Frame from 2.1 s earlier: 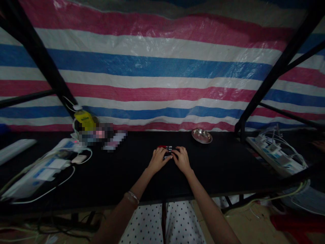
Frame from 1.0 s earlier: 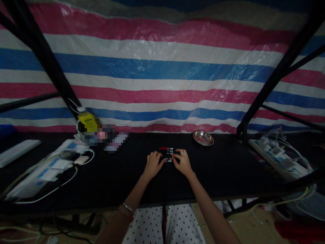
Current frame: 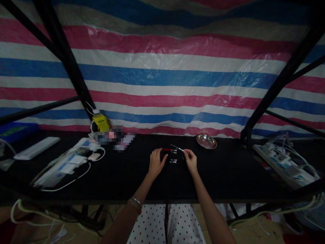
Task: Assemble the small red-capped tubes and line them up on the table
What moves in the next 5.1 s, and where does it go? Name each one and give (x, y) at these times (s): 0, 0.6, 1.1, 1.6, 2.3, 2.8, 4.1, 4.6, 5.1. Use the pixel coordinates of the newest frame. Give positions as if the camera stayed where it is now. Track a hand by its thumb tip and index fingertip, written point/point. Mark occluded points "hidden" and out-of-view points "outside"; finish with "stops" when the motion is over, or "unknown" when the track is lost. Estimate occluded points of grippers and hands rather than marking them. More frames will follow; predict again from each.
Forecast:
black pen-like tube: (178, 148) (183, 151) (174, 156) (172, 156) (168, 154) (170, 156) stops
left hand: (166, 155)/(163, 149) (166, 156)/(163, 147) (168, 158)/(170, 152) (167, 158)/(169, 154) (163, 154)/(163, 152) (162, 155)/(164, 152) (163, 156)/(165, 155) (164, 156)/(164, 154) (161, 151)/(160, 150)
right hand: (184, 151)/(184, 150) (184, 152)/(184, 151) (179, 157)/(178, 156) (179, 157)/(178, 156) (183, 152)/(182, 152) (179, 156)/(177, 154) (176, 152)/(175, 151) (175, 151)/(174, 151) (178, 151)/(177, 151)

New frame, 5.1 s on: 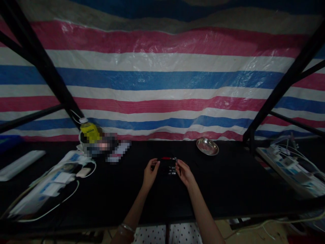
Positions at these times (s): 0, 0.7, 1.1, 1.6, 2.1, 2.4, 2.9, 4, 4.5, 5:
left hand: (159, 162)/(157, 160) (163, 167)/(164, 159) (165, 168)/(166, 161) (165, 169)/(167, 163) stops
right hand: (177, 161)/(177, 161) (171, 165)/(169, 163) (173, 163)/(172, 161) (177, 164)/(176, 162) (172, 174)/(176, 164) (175, 181)/(176, 170) (180, 171)/(184, 160) (189, 157)/(193, 153) (174, 161)/(181, 153) (173, 160)/(180, 152)

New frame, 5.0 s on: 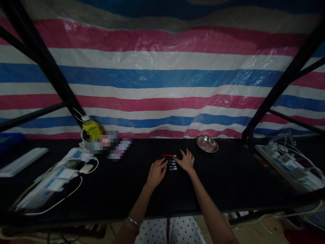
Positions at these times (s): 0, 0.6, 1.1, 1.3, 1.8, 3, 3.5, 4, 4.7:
small red cap: hidden hidden hidden hidden hidden hidden (175, 156) (185, 158) (184, 158)
left hand: (166, 166)/(169, 161) (166, 166)/(169, 161) (166, 166)/(169, 161) (166, 166)/(169, 160) (163, 163)/(165, 158) (162, 164)/(163, 159) (160, 160)/(161, 160) (163, 155)/(163, 155) (161, 157)/(163, 157)
right hand: (174, 157)/(181, 150) (180, 159)/(184, 152) (183, 157)/(183, 153) (178, 156)/(177, 152) (180, 153)/(179, 151) (175, 158)/(174, 158) (177, 158)/(176, 156) (185, 156)/(183, 156) (186, 157)/(182, 156)

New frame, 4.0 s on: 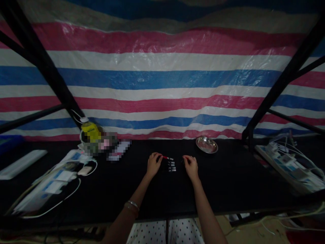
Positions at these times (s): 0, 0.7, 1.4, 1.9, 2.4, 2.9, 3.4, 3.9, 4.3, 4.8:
left hand: (162, 156)/(163, 156) (161, 158)/(162, 158) (161, 159)/(163, 158) (163, 160)/(164, 158) (163, 160)/(163, 158) (159, 157)/(160, 156) (158, 156)/(160, 156) (161, 156)/(162, 155) (178, 160)/(180, 159) (178, 161)/(181, 162)
right hand: (185, 157)/(183, 157) (185, 158)/(182, 157) (185, 160)/(182, 159) (179, 162)/(178, 161) (178, 164)/(176, 162) (186, 161)/(184, 158) (192, 162)/(190, 159) (184, 166)/(185, 165) (185, 168)/(184, 165) (190, 164)/(189, 163)

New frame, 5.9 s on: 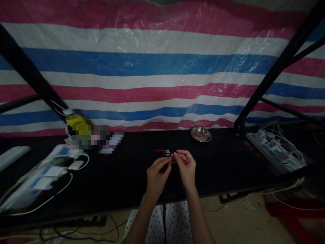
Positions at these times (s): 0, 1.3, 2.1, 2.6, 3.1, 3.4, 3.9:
black pen-like tube: (169, 159) (162, 163) (167, 159) (166, 156) (165, 159) (163, 162) (163, 163)
left hand: (170, 163)/(173, 160) (160, 168)/(163, 163) (167, 164)/(168, 158) (163, 161)/(165, 159) (158, 161)/(158, 159) (157, 162)/(157, 162) (156, 163)/(158, 164)
right hand: (175, 154)/(178, 152) (175, 158)/(178, 158) (173, 154)/(173, 154) (172, 153)/(173, 148) (174, 158)/(174, 155) (171, 161)/(171, 160) (171, 163)/(170, 162)

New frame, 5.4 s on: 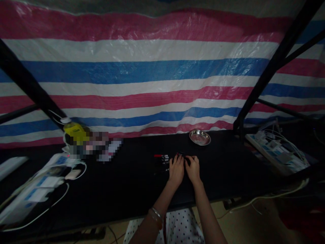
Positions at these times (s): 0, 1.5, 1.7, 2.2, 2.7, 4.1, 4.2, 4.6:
black pen-like tube: (163, 163) (163, 163) (163, 163) (163, 164) (165, 161) (166, 162) (167, 159) (165, 156)
left hand: (182, 164)/(185, 158) (180, 163)/(183, 159) (179, 163)/(179, 158) (159, 165)/(153, 158) (159, 166)/(161, 160) (168, 165)/(166, 159) (163, 163)/(164, 159) (155, 156)/(158, 163)
right hand: (187, 160)/(185, 156) (182, 160)/(182, 158) (183, 159)/(184, 157) (172, 160)/(173, 158) (176, 160)/(179, 157) (172, 160)/(175, 156) (172, 158)/(174, 154) (169, 155)/(172, 153)

